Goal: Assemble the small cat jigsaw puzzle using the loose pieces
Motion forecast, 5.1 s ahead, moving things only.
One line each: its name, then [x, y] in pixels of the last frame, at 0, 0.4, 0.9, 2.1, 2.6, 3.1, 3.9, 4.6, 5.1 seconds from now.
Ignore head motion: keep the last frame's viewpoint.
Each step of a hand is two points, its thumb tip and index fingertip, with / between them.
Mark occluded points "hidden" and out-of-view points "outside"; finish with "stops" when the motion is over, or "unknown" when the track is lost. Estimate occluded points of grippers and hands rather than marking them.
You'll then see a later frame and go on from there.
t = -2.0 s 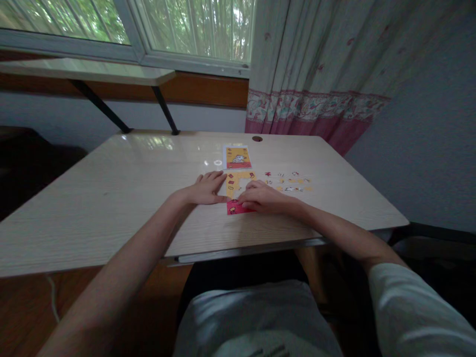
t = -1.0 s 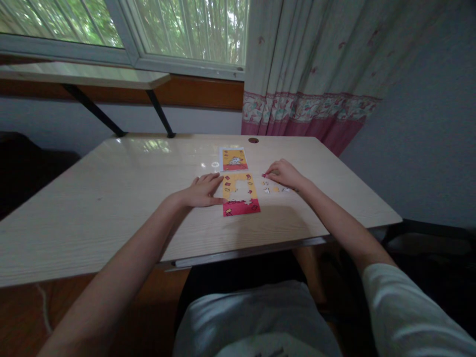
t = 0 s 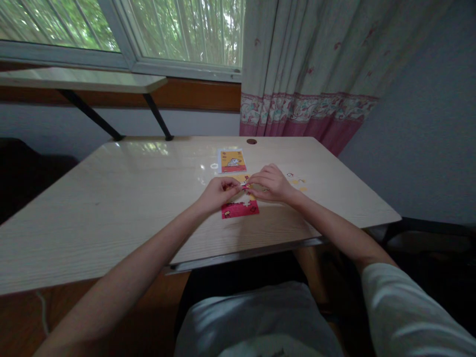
pink puzzle piece: [245, 186] [252, 182] [247, 200] stops
left hand: [244, 188]/[242, 191] [229, 187]/[228, 178] [228, 200]/[224, 179] [229, 207]/[223, 179] [229, 207]/[224, 179] [228, 200]/[221, 177] [223, 201]/[221, 179] stops
right hand: [248, 190]/[246, 186] [255, 185]/[256, 181] [250, 204]/[250, 200] [246, 204]/[247, 203] [246, 204]/[248, 204] [270, 173]/[268, 175] [291, 177]/[289, 175] [290, 175]/[288, 175] [285, 176]/[282, 174]

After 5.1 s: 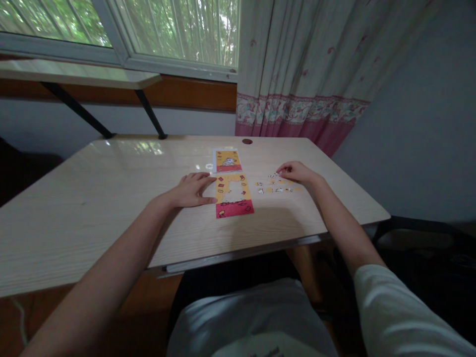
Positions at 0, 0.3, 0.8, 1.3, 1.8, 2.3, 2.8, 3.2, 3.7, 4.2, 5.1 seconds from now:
yellow and white puzzle piece: [259, 184] [259, 184] [260, 184] [235, 191] [233, 187] [237, 185] [232, 197] [230, 197] [229, 199] stops
left hand: [217, 201]/[215, 179] [217, 201]/[214, 179] [217, 201]/[216, 179] [230, 191]/[230, 193] [227, 188]/[227, 190] [223, 195]/[224, 176] [221, 207]/[219, 180] [221, 207]/[219, 179] [221, 205]/[219, 180] [225, 199]/[220, 179] [222, 198]/[220, 176]
right hand: [280, 176]/[277, 175] [273, 176]/[271, 176] [262, 185]/[261, 185] [236, 190]/[236, 188] [235, 190]/[236, 185] [239, 187]/[238, 182] [232, 200]/[232, 195] [230, 200]/[230, 195] [229, 202]/[229, 197] [232, 202]/[230, 202] [234, 203]/[230, 202]

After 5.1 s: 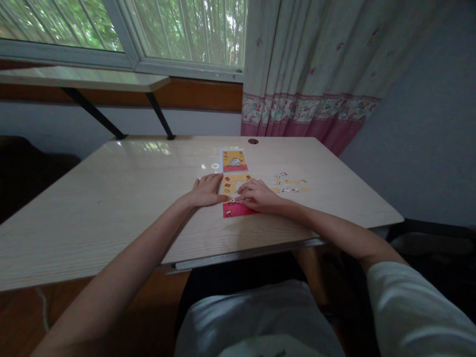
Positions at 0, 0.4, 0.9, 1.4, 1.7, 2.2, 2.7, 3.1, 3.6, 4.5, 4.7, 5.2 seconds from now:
white puzzle piece with black markings: [277, 178] [277, 178] [277, 178] [277, 178] [277, 178] [277, 178] [277, 178] [278, 177] [272, 173] [243, 185] stops
left hand: [228, 197]/[226, 176] [228, 198]/[224, 175] [229, 197]/[223, 177] [230, 197]/[224, 178] [230, 197]/[225, 178] [229, 197]/[224, 178] [230, 197]/[224, 178] [229, 197]/[225, 178] [229, 195]/[226, 179] [239, 185]/[238, 187] stops
right hand: [240, 202]/[236, 202] [241, 203]/[236, 202] [277, 170]/[272, 169] [300, 172]/[297, 171] [310, 174]/[309, 174] [304, 181]/[308, 181] [297, 173]/[298, 174] [280, 176]/[277, 175] [271, 174]/[271, 171] [245, 188]/[243, 183] [245, 187]/[245, 183] [245, 191]/[242, 186]

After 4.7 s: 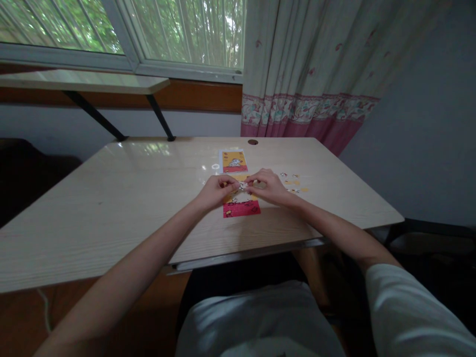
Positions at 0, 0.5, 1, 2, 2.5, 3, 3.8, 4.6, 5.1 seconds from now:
white puzzle piece with black markings: [243, 185] [242, 188] [242, 185] [243, 183] [249, 182] [244, 188] [242, 197] stops
left hand: [239, 186]/[238, 188] [238, 186]/[238, 188] [238, 183]/[237, 186] [242, 189]/[238, 190] [229, 193]/[228, 176] [228, 200]/[226, 180] stops
right hand: [245, 188]/[245, 184] [245, 192]/[242, 187] [243, 192]/[242, 184] [243, 188]/[245, 184] [251, 185]/[252, 181] [246, 191]/[247, 187] [244, 200]/[244, 198] [250, 192]/[246, 192] [245, 204]/[240, 202]

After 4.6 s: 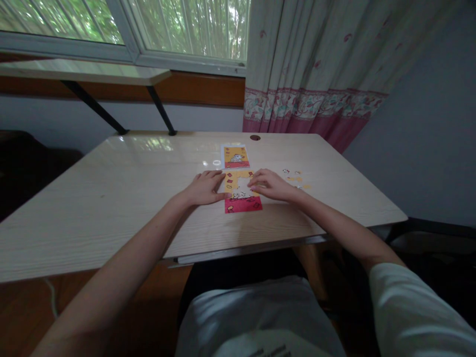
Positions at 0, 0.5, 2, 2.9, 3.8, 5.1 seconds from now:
yellow puzzle piece with a white patch: [298, 172] [298, 172] [298, 171] [278, 170] [242, 181] [251, 193]
left hand: [231, 196]/[227, 176] [231, 195]/[226, 177] [229, 186]/[226, 174] [225, 183]/[224, 173] [235, 181]/[237, 183] [228, 195]/[239, 196]
right hand: [251, 188]/[248, 188] [247, 200]/[241, 198] [301, 174]/[299, 172] [280, 172]/[282, 169] [247, 181]/[246, 177] [253, 196]/[252, 194]

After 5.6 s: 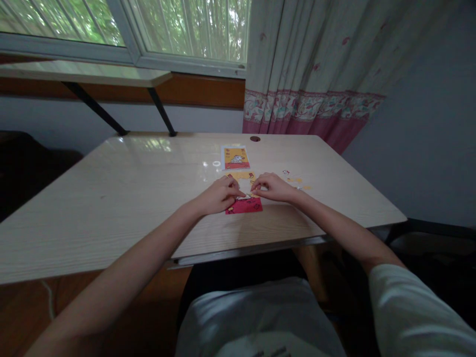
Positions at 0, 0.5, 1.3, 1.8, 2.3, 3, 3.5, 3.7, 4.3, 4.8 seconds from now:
mostly white puzzle piece: [288, 187] [288, 187] [288, 187] [288, 187] [288, 187] [287, 187] [257, 179] [244, 185] stops
left hand: [233, 197]/[247, 199] [234, 196]/[246, 198] [221, 180]/[223, 177] [222, 181]/[223, 180] [222, 182]/[223, 181] [222, 182]/[223, 181] [232, 184]/[235, 186] [239, 186]/[239, 189] [235, 182]/[236, 185] [235, 183]/[236, 186]
right hand: [253, 192]/[252, 193] [253, 194]/[253, 193] [296, 185]/[295, 182] [298, 193]/[299, 189] [294, 189]/[295, 186] [289, 192]/[294, 188] [259, 182]/[260, 179] [248, 186]/[247, 184] [247, 182]/[246, 177] [246, 185]/[244, 183]

